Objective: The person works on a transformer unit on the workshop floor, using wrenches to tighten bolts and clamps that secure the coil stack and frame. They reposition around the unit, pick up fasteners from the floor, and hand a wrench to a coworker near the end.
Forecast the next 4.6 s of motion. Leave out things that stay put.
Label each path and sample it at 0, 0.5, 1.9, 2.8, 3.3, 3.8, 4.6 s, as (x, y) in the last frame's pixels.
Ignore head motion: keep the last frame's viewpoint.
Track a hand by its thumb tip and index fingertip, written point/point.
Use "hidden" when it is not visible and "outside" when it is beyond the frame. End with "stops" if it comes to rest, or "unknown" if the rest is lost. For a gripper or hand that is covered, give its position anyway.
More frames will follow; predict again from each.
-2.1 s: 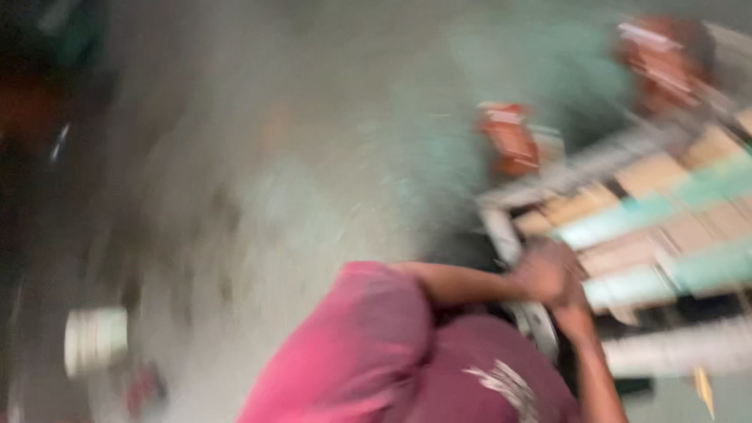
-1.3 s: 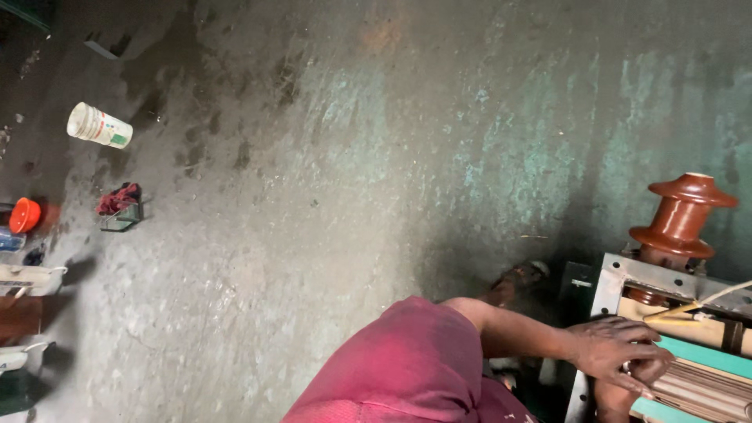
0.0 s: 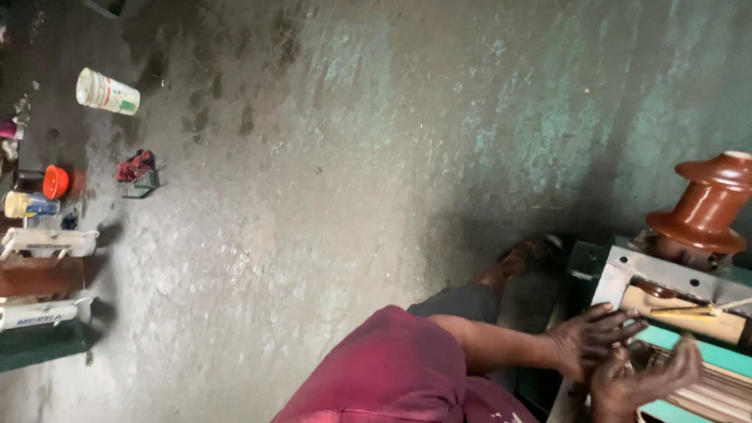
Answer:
large open-ended steel wrench: hidden hidden (588, 370) (472, 284) (378, 266) (403, 270) (407, 273)
left hand: (613, 373)/(648, 341) (605, 388)/(633, 352) (603, 361)/(617, 336) (485, 282)/(481, 294) (392, 263)/(390, 271) (412, 273)/(411, 279) (416, 273)/(418, 282)
right hand: (620, 349)/(677, 343) (625, 347)/(694, 337) outside unknown

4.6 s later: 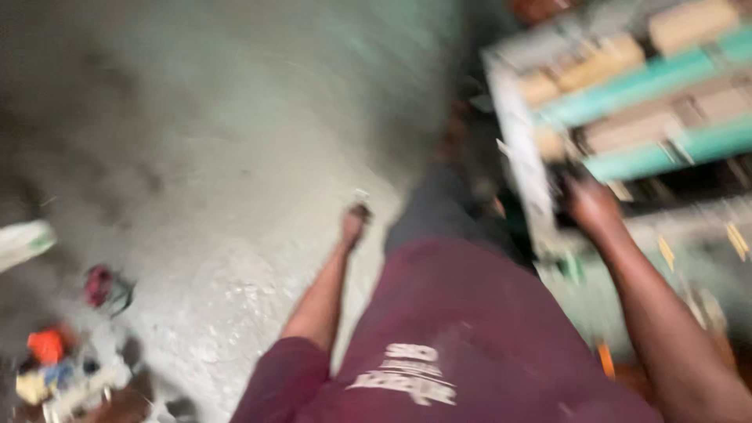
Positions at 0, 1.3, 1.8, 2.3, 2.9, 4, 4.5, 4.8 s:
large open-ended steel wrench: (358, 209) (349, 211) (393, 165) (534, 257) (459, 221) (589, 176) (660, 93) (637, 94)
round metal washer: (723, 106) (723, 106) (723, 106) (723, 106) (723, 106) (723, 106) (734, 46) hidden
handful of metal fasteners: hidden hidden (567, 208) (567, 292) (580, 333) hidden hidden hidden
left hand: (365, 203)/(373, 209) (362, 191)/(366, 204) (414, 149)/(412, 164) (556, 268)/(547, 268) (479, 234)/(467, 228) (622, 183)/(610, 178) (693, 102)/(672, 70) (661, 111)/(642, 102)
right hand: (560, 198)/(561, 175) (556, 169)/(557, 171) (559, 209)/(571, 202) (546, 294)/(569, 281) (558, 329)/(574, 329) outside (728, 55)/(743, 40) unknown

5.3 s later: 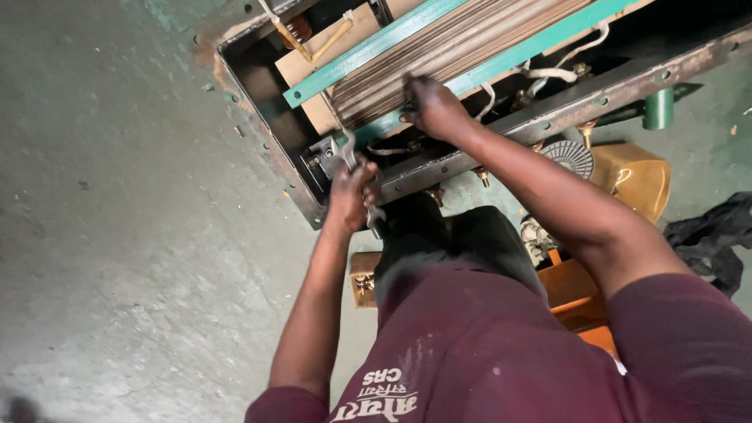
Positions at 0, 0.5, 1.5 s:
large open-ended steel wrench: (360, 179) (432, 205) (612, 175)
handful of metal fasteners: hidden (436, 178) (620, 157)
left hand: (370, 168)/(360, 167) (443, 211)/(433, 208) (624, 185)/(621, 161)
right hand: (397, 115)/(400, 82) (444, 171)/(436, 161) (630, 152)/(612, 132)

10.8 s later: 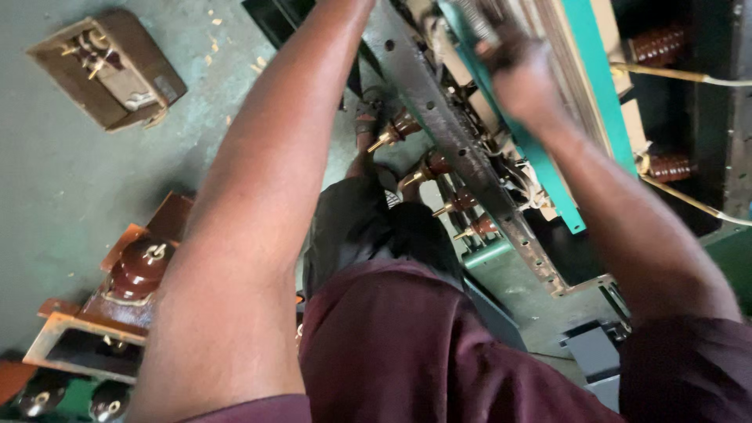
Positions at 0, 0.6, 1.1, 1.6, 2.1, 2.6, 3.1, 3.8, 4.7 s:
large open-ended steel wrench: (484, 29) (466, 21) (450, 14) (455, 47) (507, 119) (488, 126) (497, 117) (508, 67) outside
small open-ended steel wrench: hidden hidden hidden hidden outside (303, 22) (302, 19) (288, 28) (288, 28)

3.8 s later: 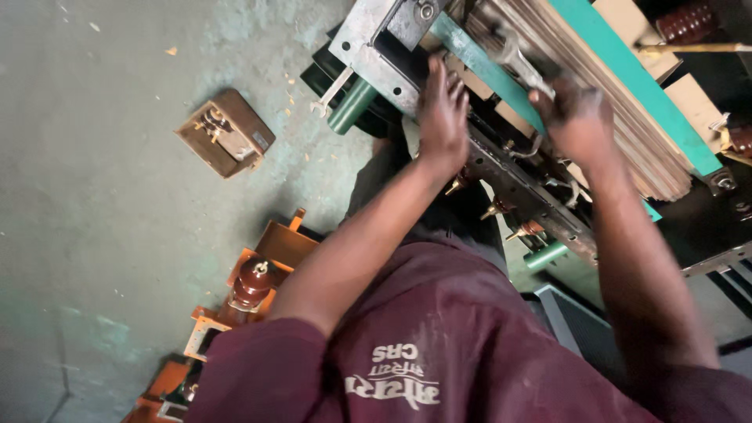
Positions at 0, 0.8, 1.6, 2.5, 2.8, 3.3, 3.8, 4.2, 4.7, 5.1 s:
large open-ended steel wrench: (531, 75) outside (466, 9) (464, 1) (456, 35) outside (462, 12) (467, 27) (507, 69) (543, 105)
left hand: (428, 66)/(440, 54) outside (386, 20)/(430, 8) (384, 14)/(426, 10) (386, 14)/(428, 8) (387, 12)/(427, 12) (392, 11)/(431, 15) (393, 8)/(431, 14) (387, 6)/outside (399, 31)/(427, 19)
right hand: (531, 94)/(547, 89) (493, 1)/outside (481, 18)/(487, 12) (481, 4)/outside (472, 53)/(478, 51) (477, 3)/outside (473, 19)/(482, 4) (480, 29)/(491, 29) unknown

